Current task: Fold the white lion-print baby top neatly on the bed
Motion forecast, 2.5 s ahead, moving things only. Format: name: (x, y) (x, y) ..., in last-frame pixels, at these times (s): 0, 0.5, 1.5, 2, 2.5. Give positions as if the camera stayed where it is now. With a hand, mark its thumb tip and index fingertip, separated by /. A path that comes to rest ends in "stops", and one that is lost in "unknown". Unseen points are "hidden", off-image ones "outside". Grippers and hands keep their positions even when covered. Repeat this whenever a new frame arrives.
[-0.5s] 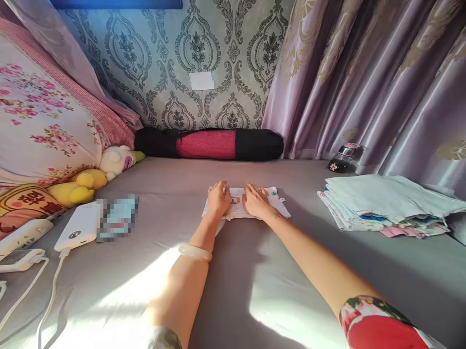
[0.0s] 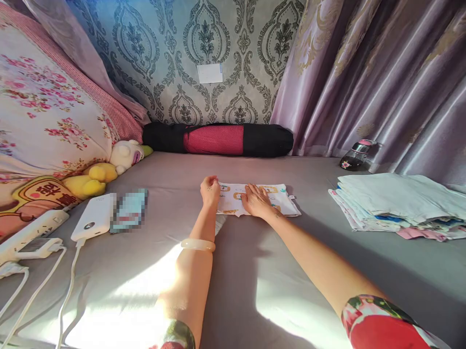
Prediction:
left hand: (216, 182)/(217, 176) (212, 184)/(213, 178) (208, 184)/(209, 178) (211, 183)/(213, 178) (226, 185)/(231, 180)
right hand: (243, 194)/(246, 187) (231, 193)/(232, 186) (214, 193)/(215, 186) (217, 191)/(217, 185) (231, 196)/(230, 190)

